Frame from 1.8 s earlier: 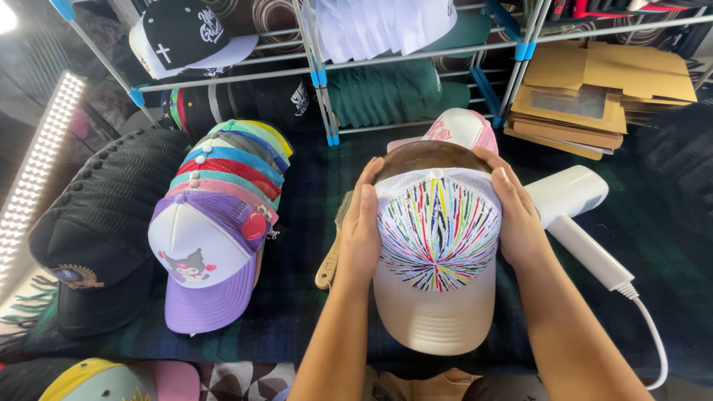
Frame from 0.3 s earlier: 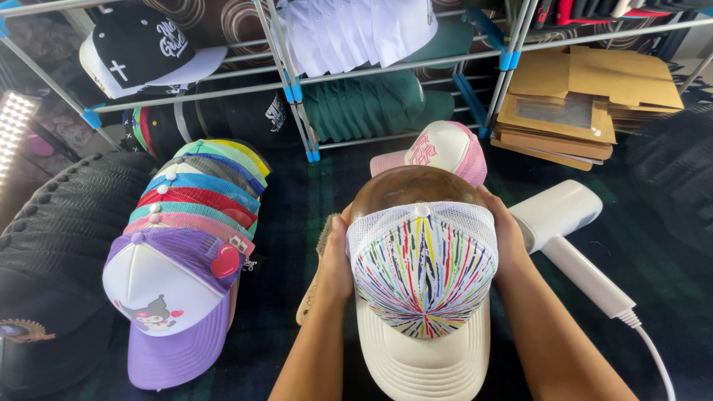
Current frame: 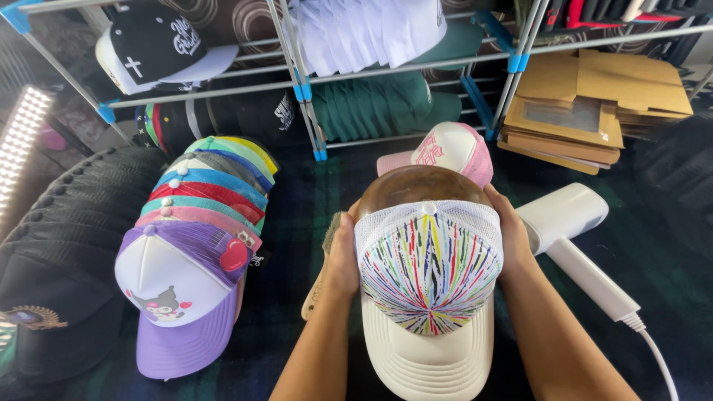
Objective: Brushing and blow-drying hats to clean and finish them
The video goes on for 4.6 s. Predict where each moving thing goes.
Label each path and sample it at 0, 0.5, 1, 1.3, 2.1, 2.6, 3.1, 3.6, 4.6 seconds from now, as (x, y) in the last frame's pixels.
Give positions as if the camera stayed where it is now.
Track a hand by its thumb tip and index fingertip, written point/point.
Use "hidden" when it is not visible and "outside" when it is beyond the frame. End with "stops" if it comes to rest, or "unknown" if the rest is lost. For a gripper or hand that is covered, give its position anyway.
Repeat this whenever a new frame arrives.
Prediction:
left hand: (347, 213)/(374, 194) (340, 222)/(362, 205) (343, 208)/(368, 189) (338, 215)/(361, 199) (347, 211)/(373, 191) (341, 214)/(367, 193) (343, 215)/(367, 196) (345, 209)/(370, 189) (350, 208)/(377, 187)
right hand: (489, 187)/(471, 195) (488, 184)/(472, 191) (488, 191)/(474, 196) (498, 228)/(488, 229) (502, 247)/(494, 244) (501, 248)/(495, 243) (502, 249)/(497, 242) (503, 254)/(500, 244) (499, 256)/(500, 242)

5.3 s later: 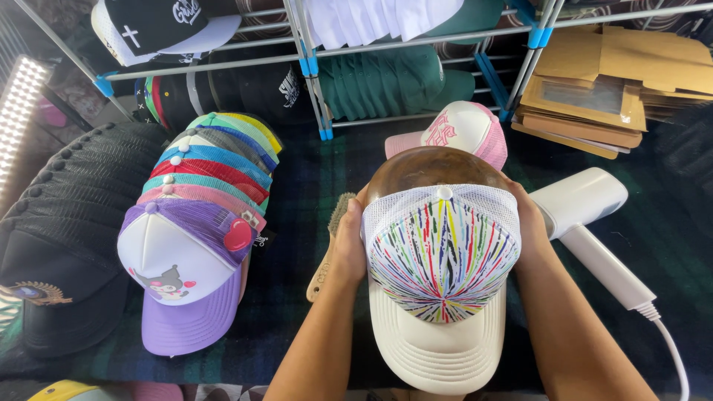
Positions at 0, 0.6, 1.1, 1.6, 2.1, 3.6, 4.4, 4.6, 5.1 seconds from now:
white cap with multicolored starburst print: (441, 278) (440, 277) (439, 276) (440, 283) (442, 285) outside (161, 285) (175, 282) (175, 281)
left hand: (355, 195)/(383, 171) (347, 196)/(371, 177) (350, 195)/(373, 175) (341, 206)/(367, 188) (342, 207)/(366, 202) outside/(289, 385) (112, 352)/(107, 336) (127, 339)/(126, 324) (160, 329)/(133, 315)
right hand: (506, 249)/(509, 232) (508, 250)/(513, 230) (487, 199)/(494, 177) (506, 193)/(501, 178) (532, 179)/(503, 187) (417, 346)/(380, 337) (234, 251)/(239, 251) (237, 256)/(259, 237) (245, 253)/(252, 247)

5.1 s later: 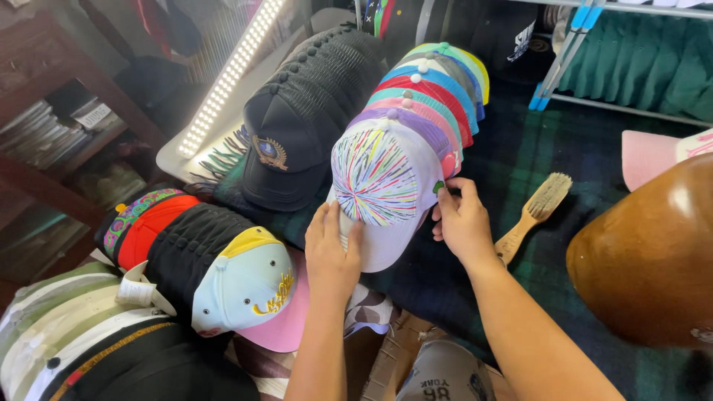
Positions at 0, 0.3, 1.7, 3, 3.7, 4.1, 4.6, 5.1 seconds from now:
pink and white mesh cap with embroidered letters: (671, 150) (671, 150) (685, 154) outside (651, 199) (663, 187) (647, 205) (653, 225)
left hand: (358, 224)/(335, 203) (380, 221)/(342, 198) outside outside (668, 202)/(628, 188) (652, 168)/(623, 167) (575, 185)/(558, 190) (585, 208)/(558, 171)
right hand: (442, 190)/(444, 188) (446, 190)/(446, 188) outside outside outside outside outside outside

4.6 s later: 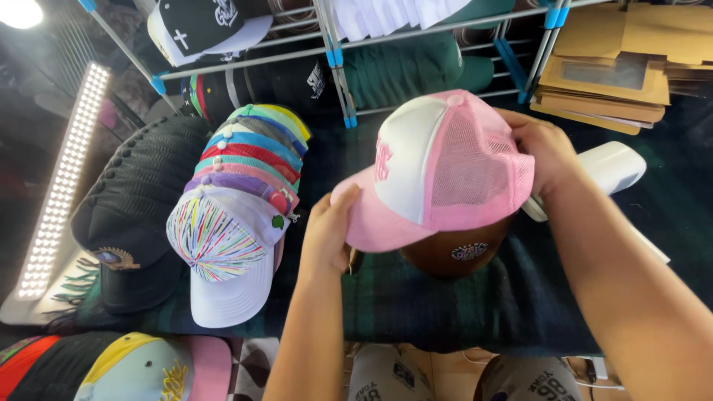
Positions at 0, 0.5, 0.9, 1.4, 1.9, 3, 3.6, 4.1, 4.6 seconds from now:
pink and white mesh cap with embroidered letters: (440, 173) (442, 186) (442, 189) (441, 194) (443, 194) (460, 219) (458, 222) (458, 223) (457, 212)
brown wooden hat block: (455, 247) (455, 247) (455, 247) (455, 247) (470, 264) hidden hidden hidden hidden
left hand: (355, 186)/(356, 192) (363, 202)/(344, 180) (373, 189)/(377, 178) (372, 194)/(377, 182) (355, 207)/(357, 197) (420, 268)/(384, 236) (455, 273)/(383, 224) (375, 196)/(362, 164) (376, 184)/(387, 149)
right hand: (495, 149)/(484, 133) (585, 107)/(534, 91) (526, 138)/(495, 118) (527, 140)/(487, 143) (542, 178)/(498, 169) (539, 182)/(514, 152) (535, 190)/(525, 152) (571, 125)/(552, 94) (526, 137)/(488, 132)

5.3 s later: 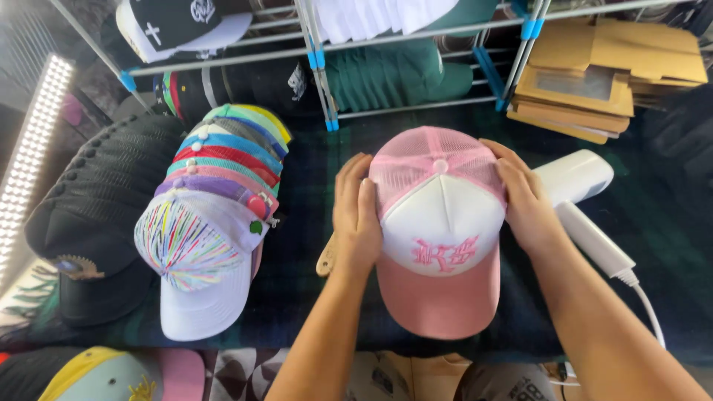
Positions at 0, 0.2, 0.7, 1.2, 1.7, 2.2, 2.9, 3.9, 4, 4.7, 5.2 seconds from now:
left hand: (368, 182)/(375, 157) (424, 144)/(429, 125) (426, 154)/(436, 130) (416, 135)/(435, 132) (427, 143)/(429, 128) (420, 139)/(424, 127) (376, 150)/(392, 153) (369, 167)/(383, 141) (367, 167)/(382, 142) (360, 211)/(366, 182) (361, 219)/(366, 190)
right hand: (499, 160)/(481, 136) (476, 136)/(461, 111) (439, 157)/(429, 123) (449, 132)/(430, 124) (453, 145)/(429, 126) (444, 138)/(430, 124) (472, 125)/(443, 126) (500, 137)/(458, 130) (500, 136)/(458, 129) (517, 179)/(485, 167) (503, 177)/(483, 179)

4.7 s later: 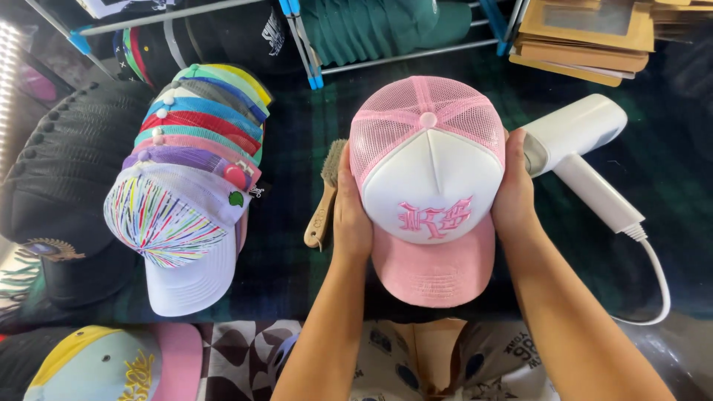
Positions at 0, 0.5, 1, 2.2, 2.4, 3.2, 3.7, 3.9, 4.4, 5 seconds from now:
left hand: (342, 172)/(348, 140) (343, 182)/(349, 149) (357, 208)/(381, 238) (363, 232)/(357, 203) (364, 231)/(357, 202) (371, 248)/(359, 216) (376, 263)/(360, 228) (379, 268)/(363, 234) (385, 271)/(392, 275) (391, 277)/(396, 281)
right hand: (517, 127)/(481, 115) (500, 126)/(480, 130) (503, 188)/(484, 212) (501, 217)/(503, 189) (498, 219)/(500, 190) (503, 234)/(500, 188) (494, 255)/(475, 230) (488, 258)/(473, 254) (494, 262)/(469, 257) (475, 278)/(466, 282)

